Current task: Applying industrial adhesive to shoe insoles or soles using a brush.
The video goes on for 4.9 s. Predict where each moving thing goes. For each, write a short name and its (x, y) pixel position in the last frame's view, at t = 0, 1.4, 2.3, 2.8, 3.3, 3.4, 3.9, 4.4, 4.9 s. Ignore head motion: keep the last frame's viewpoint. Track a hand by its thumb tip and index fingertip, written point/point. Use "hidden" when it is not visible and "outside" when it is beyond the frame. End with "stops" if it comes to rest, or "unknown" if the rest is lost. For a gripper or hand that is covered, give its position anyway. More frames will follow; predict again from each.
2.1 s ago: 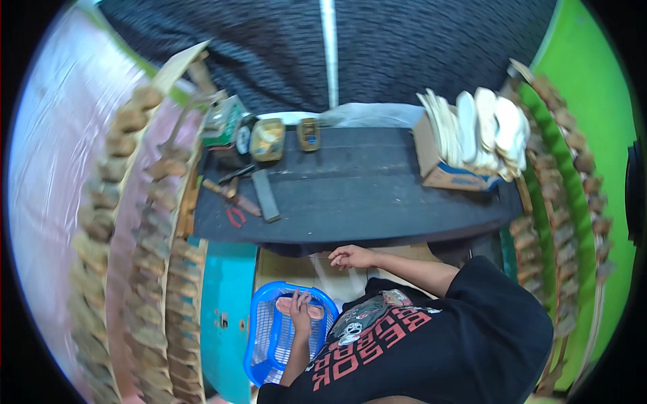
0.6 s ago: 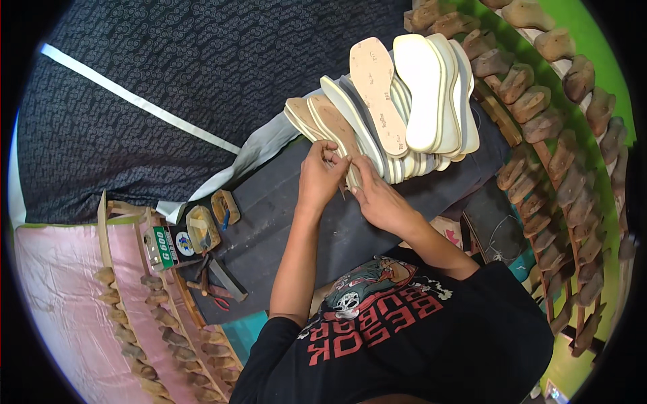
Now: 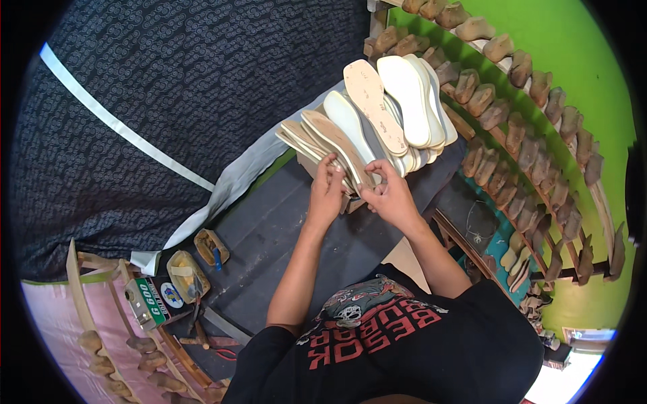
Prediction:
tan insole: (337, 144) (281, 283) (260, 291) (254, 286) (255, 286) (254, 286) (249, 285) (256, 282) (265, 281)
blue-handled glue brush: (216, 259) (216, 259) (214, 253) (206, 234) (210, 231) (211, 231) (212, 263) (212, 276) (206, 265)
left hand: (339, 169)/(335, 156) (266, 289)/(277, 269) (246, 294)/(258, 277) (239, 290)/(252, 272) (240, 289)/(253, 272) (240, 289)/(252, 271) (234, 289)/(247, 272) (241, 288)/(259, 273) (250, 289)/(270, 276)
right hand: (361, 192)/(370, 175) (277, 263)/(266, 253) (219, 256)/(213, 249) (208, 234)/(208, 226) (212, 231)/(213, 223) (213, 229)/(214, 223) (219, 262)/(214, 254) (224, 277)/(216, 270) (216, 267)/(209, 259)

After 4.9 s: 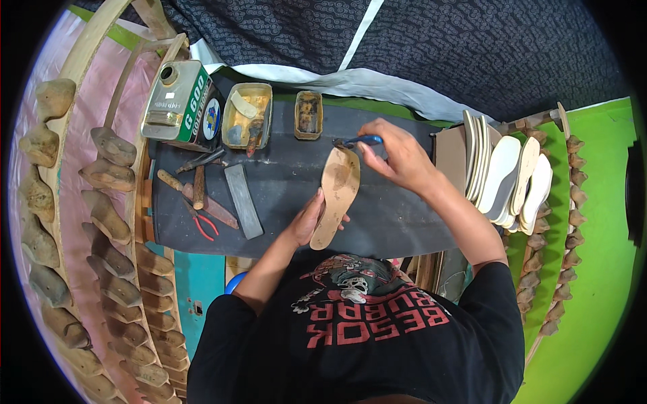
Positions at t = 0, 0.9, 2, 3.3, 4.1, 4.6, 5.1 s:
tan insole: (338, 194) (339, 192) (335, 193) (306, 196) (312, 177) (319, 183) (326, 184)
blue-handled glue brush: (359, 141) (357, 162) (368, 172) (323, 108) (343, 166) (348, 175) (350, 154)
left hand: (317, 189)/(344, 192) (321, 191)/(342, 186) (312, 189)/(342, 191) (284, 194)/(314, 191) (286, 171)/(320, 172) (295, 178)/(330, 185) (299, 177)/(337, 184)
right hand: (361, 152)/(364, 139) (363, 167)/(367, 154) (377, 189)/(379, 174) (331, 106)/(335, 102) (354, 165)/(353, 148) (355, 189)/(355, 174) (361, 172)/(361, 157)

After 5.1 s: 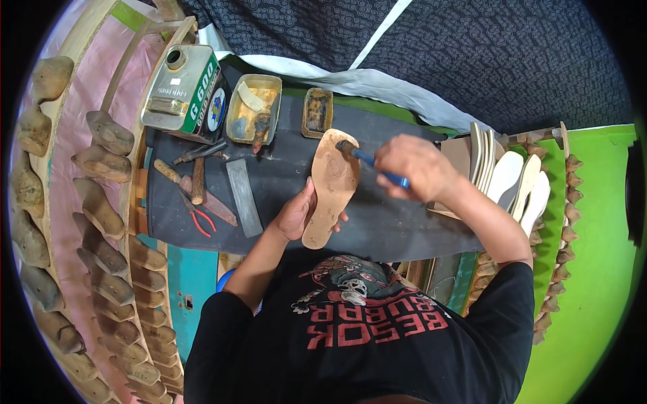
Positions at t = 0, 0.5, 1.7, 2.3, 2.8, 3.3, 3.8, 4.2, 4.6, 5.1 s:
tan insole: (333, 186) (345, 188) (402, 194) (417, 212) (418, 226) (432, 245) (415, 238) (413, 243) (420, 247) (425, 235)
blue-handled glue brush: (370, 162) (402, 158) (430, 267) (444, 282) (446, 289) (490, 235) (453, 288) (478, 252) (477, 254) (466, 273)
left hand: (306, 178)/(344, 187) (318, 179)/(358, 188) (384, 183)/(412, 185) (399, 206)/(424, 207) (405, 220)/(426, 219) (419, 241)/(441, 242) (403, 237)/(421, 236) (400, 244)/(415, 245) (407, 248)/(425, 246) (414, 242)/(424, 231)
right hand: (377, 180)/(380, 165) (402, 174)/(410, 156) (437, 278)/(439, 276) (449, 292)/(453, 289) (447, 296)/(452, 294) (493, 237)/(491, 223) (455, 298)/(458, 296) (471, 264)/(482, 261) (477, 260)/(480, 253) (465, 276)/(476, 277)

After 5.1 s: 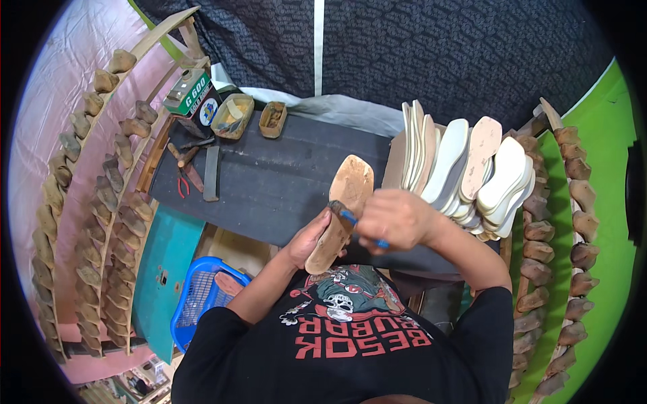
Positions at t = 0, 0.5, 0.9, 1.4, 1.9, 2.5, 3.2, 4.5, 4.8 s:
tan insole: (344, 210) (341, 203) (340, 215) (330, 226) (327, 228) (333, 233) (335, 223) (277, 193) (264, 193)
blue-handled glue brush: (353, 220) (349, 247) (376, 189) (386, 187) (392, 212) (403, 212) (415, 195) (288, 138) (273, 125)
left hand: (325, 211)/(346, 208) (327, 200)/(343, 192) (323, 214)/(342, 209) (314, 225)/(333, 224) (308, 227)/(331, 229) (314, 234)/(336, 232) (312, 224)/(337, 217) (262, 188)/(275, 181) (250, 189)/(264, 183)
right hand: (363, 234)/(364, 224) (357, 266)/(365, 261) (376, 197)/(384, 189) (389, 193)/(397, 184) (392, 220)/(403, 213) (400, 209)/(419, 197) (409, 202)/(423, 188) (297, 154)/(291, 140) (281, 140)/(275, 128)

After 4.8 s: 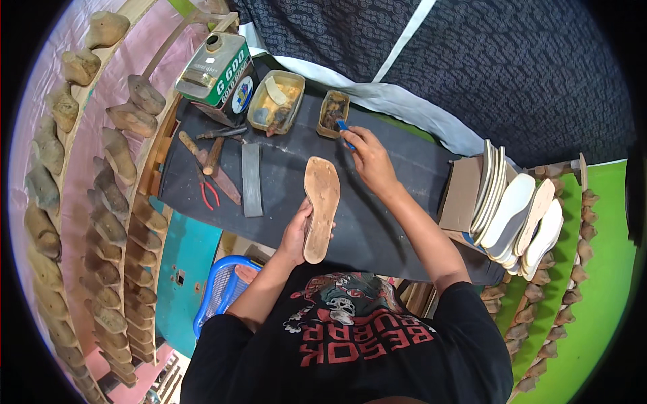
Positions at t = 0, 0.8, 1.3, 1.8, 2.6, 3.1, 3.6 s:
tan insole: (321, 206) (320, 196) (324, 210) (307, 270) (258, 277) (259, 269) (254, 279)
left hand: (309, 206)/(319, 192) (308, 198)/(320, 183) (319, 224)/(318, 207) (313, 290)/(298, 276) (269, 288)/(263, 280) (262, 275)/(259, 276) (262, 289)/(260, 286)
right hand: (351, 148)/(345, 134) (356, 158)/(362, 146) (351, 209)/(335, 204) (328, 276)/(317, 268) (278, 288)/(271, 280) (267, 278)/(266, 276) (271, 291)/(268, 288)

